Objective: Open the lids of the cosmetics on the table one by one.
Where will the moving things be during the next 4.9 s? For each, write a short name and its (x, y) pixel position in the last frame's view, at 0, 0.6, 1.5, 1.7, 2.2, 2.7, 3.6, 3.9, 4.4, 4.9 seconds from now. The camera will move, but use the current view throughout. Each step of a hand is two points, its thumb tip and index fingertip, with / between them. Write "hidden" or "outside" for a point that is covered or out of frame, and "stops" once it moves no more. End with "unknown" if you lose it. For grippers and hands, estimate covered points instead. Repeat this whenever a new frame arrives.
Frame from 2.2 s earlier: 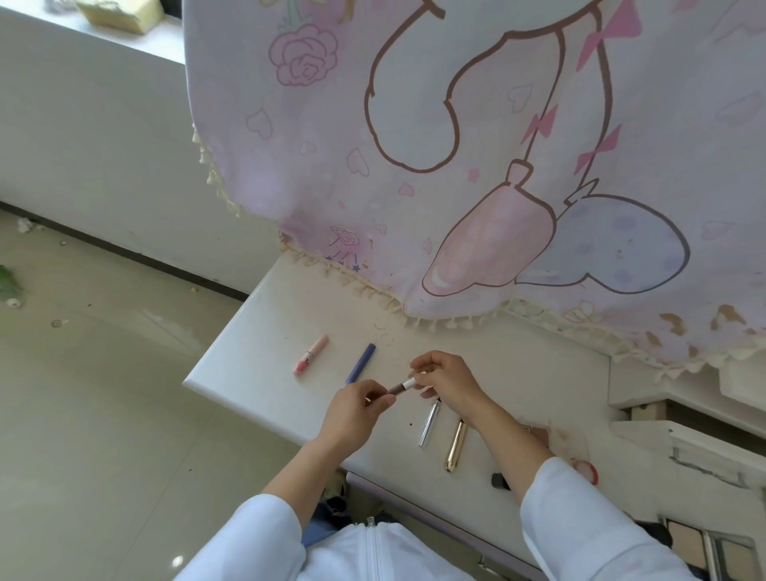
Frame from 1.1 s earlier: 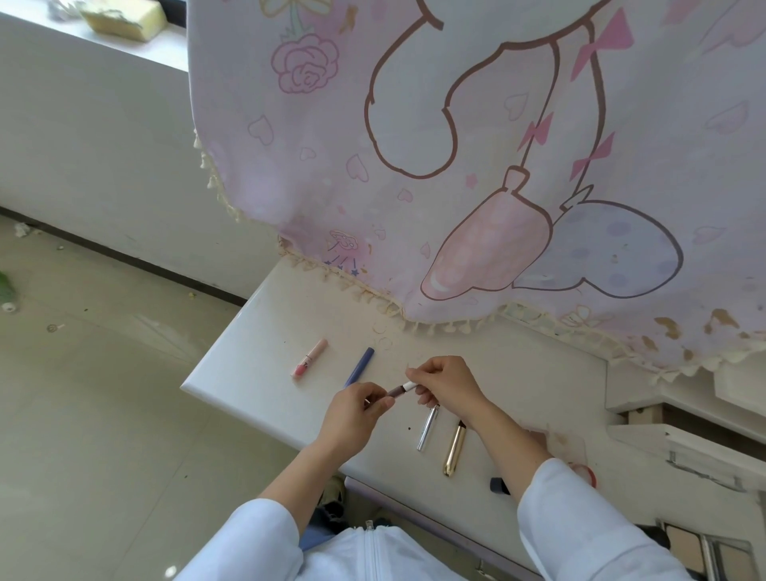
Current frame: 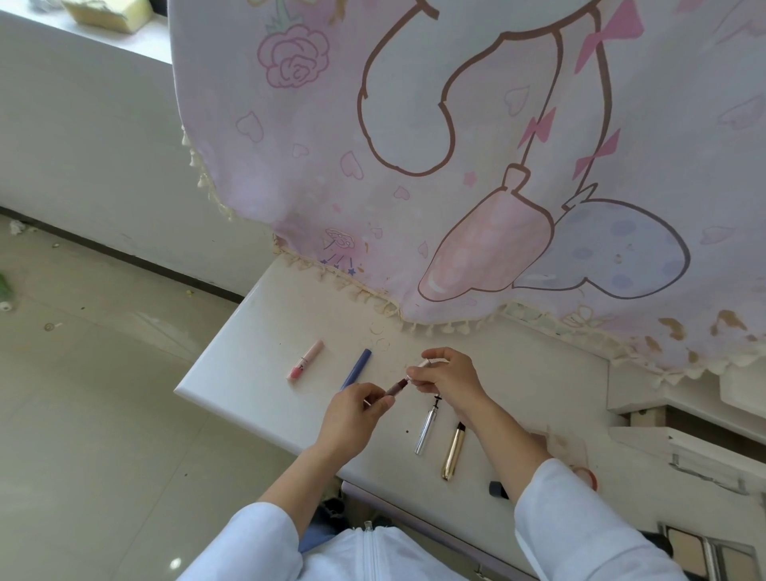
dark red lip gloss tube: (391, 392) (398, 392) (397, 392) (398, 390) (380, 408) stops
silver lip gloss applicator cap: (424, 365) (420, 357) (415, 360) (416, 360) (410, 358) (404, 355) stops
blue cosmetic pen: (353, 375) (353, 375) (353, 375) (353, 375) (353, 375) (339, 376) (317, 366) (323, 364) (334, 361) (337, 355)
blue pen cap: (365, 356) (365, 356) (365, 356) (365, 356) (365, 356) (362, 367) (346, 366) (349, 366) (358, 364) (377, 349)
left hand: (390, 390)/(388, 396) (400, 396)/(393, 395) (395, 401)/(391, 398) (395, 390)/(385, 386) (352, 385)/(338, 373) (333, 380)/(325, 387) (322, 369)/(313, 384) (330, 365)/(311, 380) (341, 357)/(341, 368) (344, 351)/(343, 364)
right hand: (407, 370)/(420, 357) (414, 362)/(422, 354) (414, 362)/(419, 355) (416, 359)/(422, 350) (388, 366)/(390, 358) (364, 359)/(369, 361) (356, 359)/(349, 359) (352, 356)/(351, 363) (362, 359)/(364, 356) (364, 353)/(370, 348)

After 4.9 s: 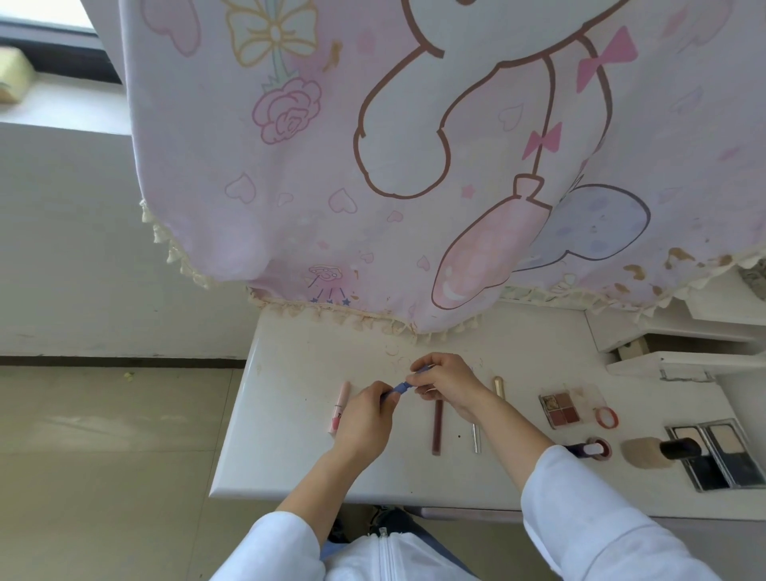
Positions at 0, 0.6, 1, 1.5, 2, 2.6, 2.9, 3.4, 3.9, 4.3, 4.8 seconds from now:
blue cosmetic pen: (395, 392) (397, 382) (397, 386) (393, 393) (392, 397) (382, 418) stops
blue pen cap: (421, 371) (416, 357) (406, 361) (398, 365) (396, 369) stops
pink lip tint tube: (340, 405) (340, 405) (340, 405) (340, 405) (340, 405) (342, 397) (344, 406) (351, 400) (359, 390) (368, 380) (380, 388)
clear lip tint cap: (334, 425) (334, 425) (334, 425) (334, 425) (334, 425) (337, 417) (328, 421) (337, 411) (346, 400) (351, 390) (336, 381)
left hand: (392, 385)/(392, 397) (392, 378)/(388, 401) (395, 391)/(390, 414) (394, 402)/(386, 415) (395, 405)/(383, 414) (344, 412)/(323, 409) (335, 410)/(330, 416) (347, 400)/(349, 407) (359, 387)/(359, 397) (355, 394)/(354, 384) (344, 384)/(346, 379)
right hand: (407, 380)/(410, 372) (411, 364)/(413, 352) (407, 373)/(405, 362) (398, 380)/(396, 369) (394, 377)/(399, 366) (358, 381)/(345, 369) (356, 398)/(344, 387) (356, 386)/(358, 394) (364, 379)/(364, 388) (379, 377)/(375, 375) (378, 389)/(377, 386)

